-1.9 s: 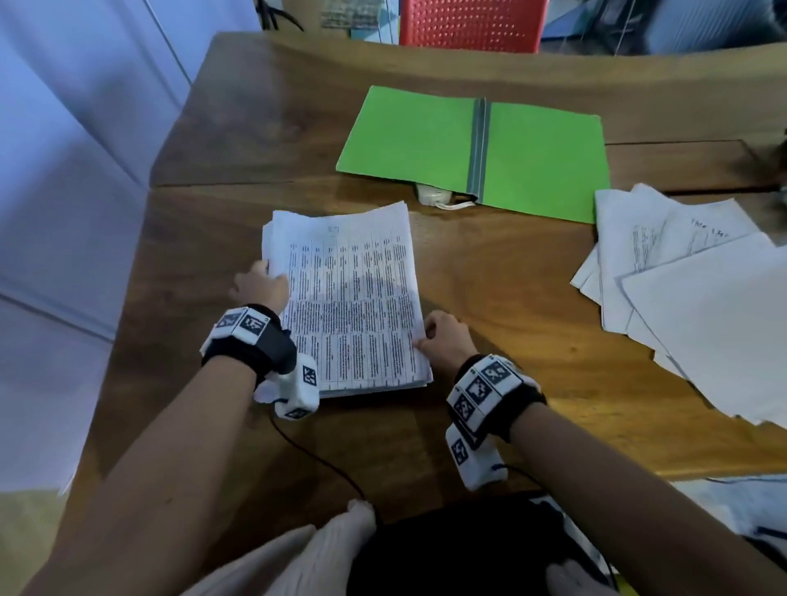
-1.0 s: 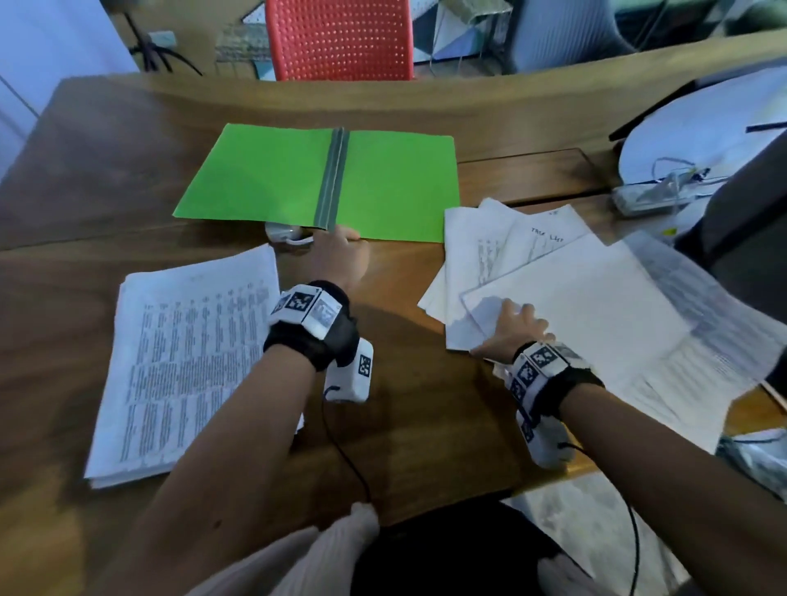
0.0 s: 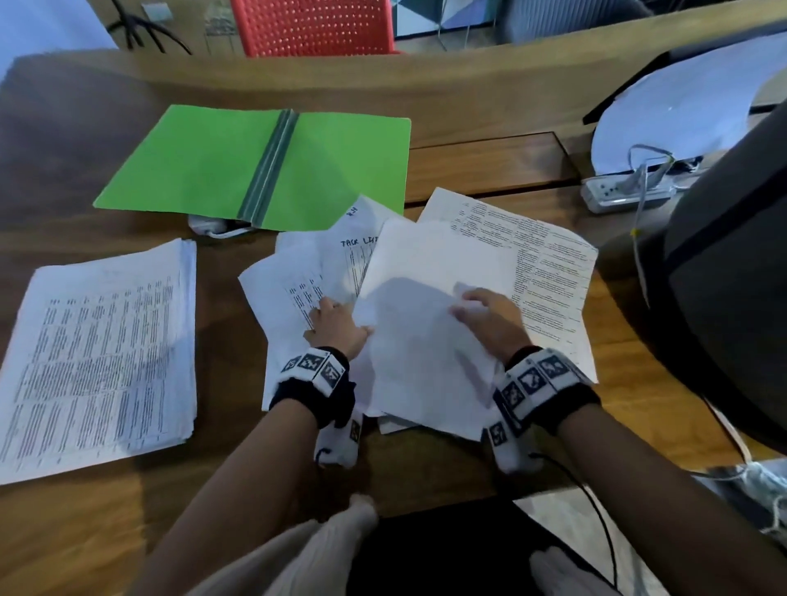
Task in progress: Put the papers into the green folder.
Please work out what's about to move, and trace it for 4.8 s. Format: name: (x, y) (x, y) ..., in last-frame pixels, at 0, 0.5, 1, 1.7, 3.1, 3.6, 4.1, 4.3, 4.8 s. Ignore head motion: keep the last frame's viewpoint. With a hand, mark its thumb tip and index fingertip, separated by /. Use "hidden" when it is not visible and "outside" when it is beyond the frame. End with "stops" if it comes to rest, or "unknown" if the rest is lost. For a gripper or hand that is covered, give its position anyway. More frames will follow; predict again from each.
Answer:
loose printed task list sheets: (424, 313) (410, 311) (410, 321) (364, 324) (348, 295) (350, 310) (371, 326) (371, 328) (363, 326)
left hand: (374, 325)/(350, 308) (357, 312)/(306, 311) (297, 312)/(250, 319) (317, 309)/(312, 306) (290, 291)/(282, 299) (283, 300)/(279, 303) (322, 310)/(318, 305) (293, 310)/(291, 308) (294, 319)/(295, 309)
right hand: (448, 307)/(461, 302) (526, 210)/(508, 218) (461, 286)/(450, 271) (401, 288)/(389, 297) (426, 319)/(432, 297) (481, 252)/(486, 258) (389, 293)/(398, 283) (460, 291)/(483, 245) (542, 114)/(533, 123)

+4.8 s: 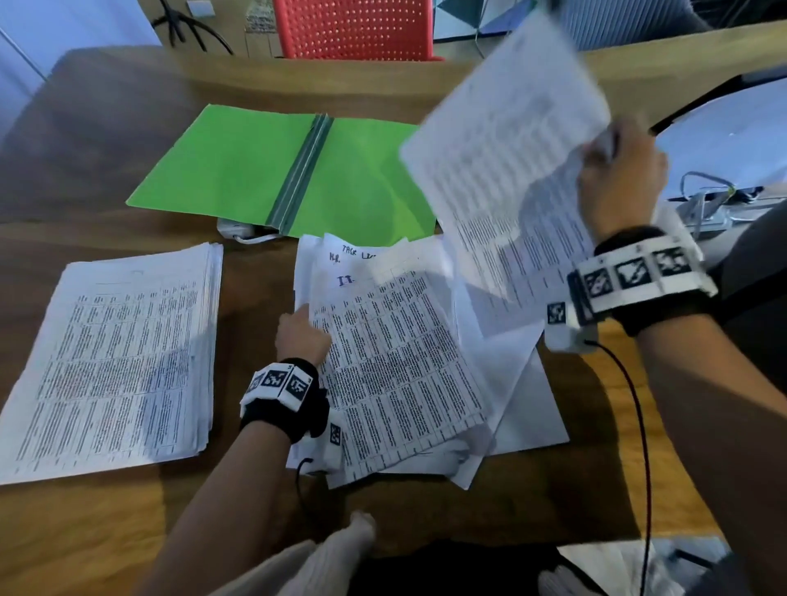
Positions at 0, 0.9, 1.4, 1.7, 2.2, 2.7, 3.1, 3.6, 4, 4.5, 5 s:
loose printed task list sheets: (393, 359) (375, 334) (399, 158) (387, 273) (384, 254) (374, 245) (338, 235) (367, 347) (374, 344) (381, 363) (381, 368)
left hand: (317, 333)/(318, 322) (349, 299)/(333, 290) (276, 194)/(260, 162) (290, 149)/(264, 173) (300, 203)/(294, 198) (337, 284)/(323, 256) (277, 252)/(268, 237) (318, 355)/(311, 348) (288, 317)/(341, 320) (291, 337)/(294, 336) (276, 320)/(290, 303)
right hand: (601, 142)/(591, 150) (418, 335)/(419, 341) (474, 228)/(511, 189) (497, 179)/(564, 113) (467, 246)/(474, 218) (443, 267)/(454, 229) (484, 344)/(558, 338) (548, 220)/(549, 193) (362, 375)/(363, 369) (439, 335)/(454, 310) (439, 315)/(437, 324)

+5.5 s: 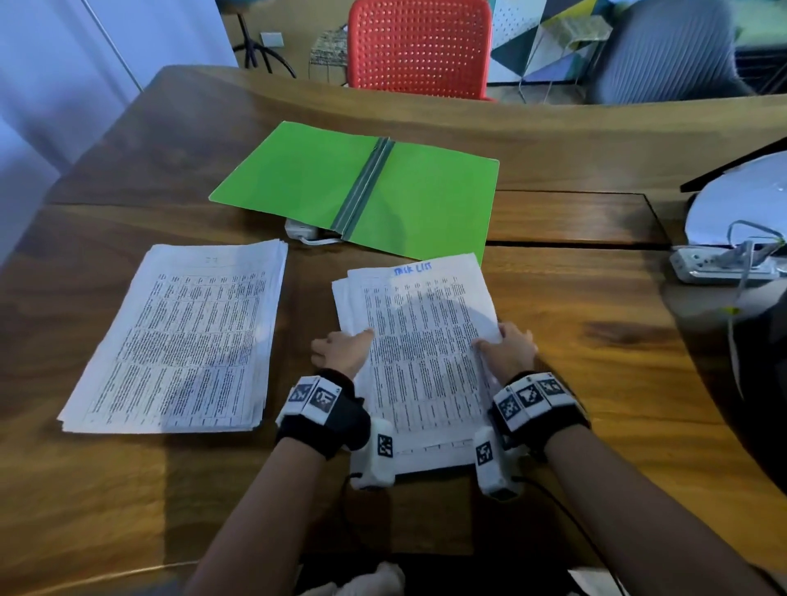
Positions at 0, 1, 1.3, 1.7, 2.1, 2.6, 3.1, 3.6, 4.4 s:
loose printed task list sheets: (421, 359) (453, 288) (452, 275) (440, 294) (424, 278) (150, 208) (191, 333) (160, 268) (52, 290)
left hand: (369, 326)/(337, 338) (372, 199)/(381, 170) (368, 260)/(383, 238) (343, 206)/(327, 199) (373, 315)/(372, 308) (88, 220)/(76, 218) (136, 330)/(131, 320) (111, 294)/(124, 291) outside
right hand: (479, 337)/(492, 330) (558, 204)/(541, 188) (541, 265)/(540, 245) (552, 235)/(586, 207) (497, 297)/(506, 259) (249, 311)/(254, 305) (221, 378)/(270, 358) (207, 315)/(237, 288) (113, 216)/(135, 177)

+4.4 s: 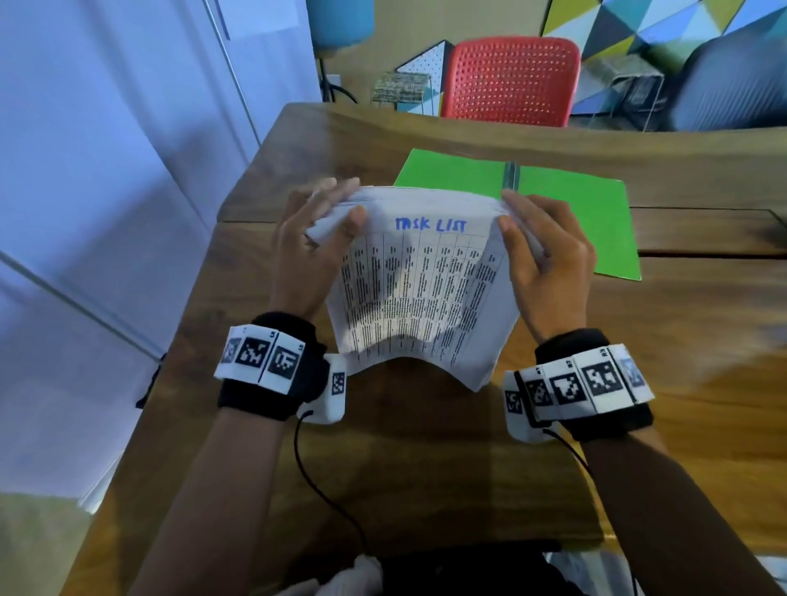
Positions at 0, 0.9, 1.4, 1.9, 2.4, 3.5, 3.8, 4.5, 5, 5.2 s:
loose printed task list sheets: (421, 280) (445, 267) (456, 260) (435, 309) (428, 328) (464, 271) (474, 232) (459, 268) (504, 299) (517, 322)
left hand: (357, 201)/(348, 174) (403, 258)/(394, 240) (427, 279)/(389, 258) (382, 303)/(366, 308) (386, 338)/(365, 331) (423, 258)/(393, 235) (426, 223)/(415, 209) (414, 334)/(397, 323) (470, 320)/(450, 338) (476, 349)/(461, 346)
right hand: (509, 215)/(515, 184) (512, 282)/(508, 255) (495, 320)/(499, 288) (484, 339)/(493, 331) (479, 350)/(483, 350) (503, 276)/(529, 250) (512, 248)/(531, 228) (475, 345)/(489, 333) (534, 355)/(531, 346) (559, 365)/(554, 351)

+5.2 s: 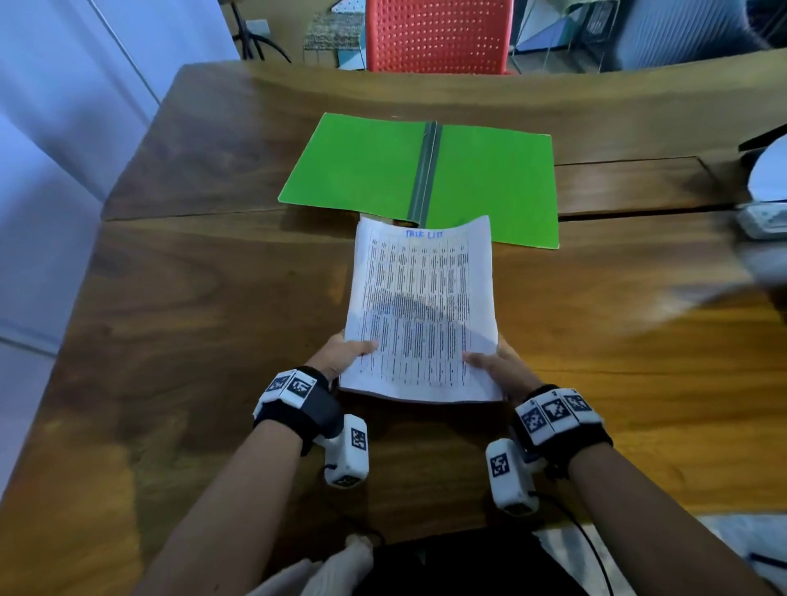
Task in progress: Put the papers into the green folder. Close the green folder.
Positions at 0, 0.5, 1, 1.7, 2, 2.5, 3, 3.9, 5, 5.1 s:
loose printed task list sheets: (422, 311) (508, 204) (551, 114) (489, 185) (454, 251) (422, 279) (436, 283) hidden hidden hidden
left hand: (379, 345)/(371, 340) (439, 257)/(440, 250) (385, 202)/(370, 223) (326, 296)/(299, 297) (301, 365)/(276, 367) (277, 373)/(250, 374) (377, 305)/(368, 277) (380, 312)/(348, 300) (349, 280)/(323, 265) (316, 282)/(302, 272)
right hand: (461, 355)/(462, 338) (558, 286)/(560, 258) (572, 185)/(576, 158) (527, 235)/(523, 213) (503, 300)/(498, 282) (468, 321)/(468, 298) (480, 313)/(485, 289) (498, 311)/(514, 300) (480, 198)/(482, 187) (439, 204)/(439, 196)

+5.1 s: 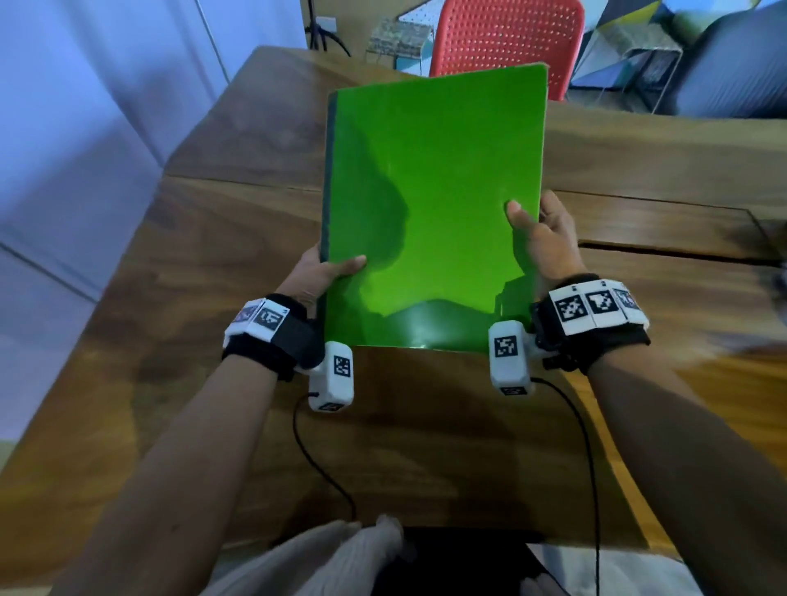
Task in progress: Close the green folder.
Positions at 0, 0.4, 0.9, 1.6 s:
left hand: (365, 260)/(350, 250) (194, 292)/(156, 295) (119, 330)/(71, 351) (150, 345)/(142, 311)
right hand: (499, 205)/(500, 196) (316, 307)/(335, 302) (242, 366)/(254, 363) (206, 384)/(228, 334)

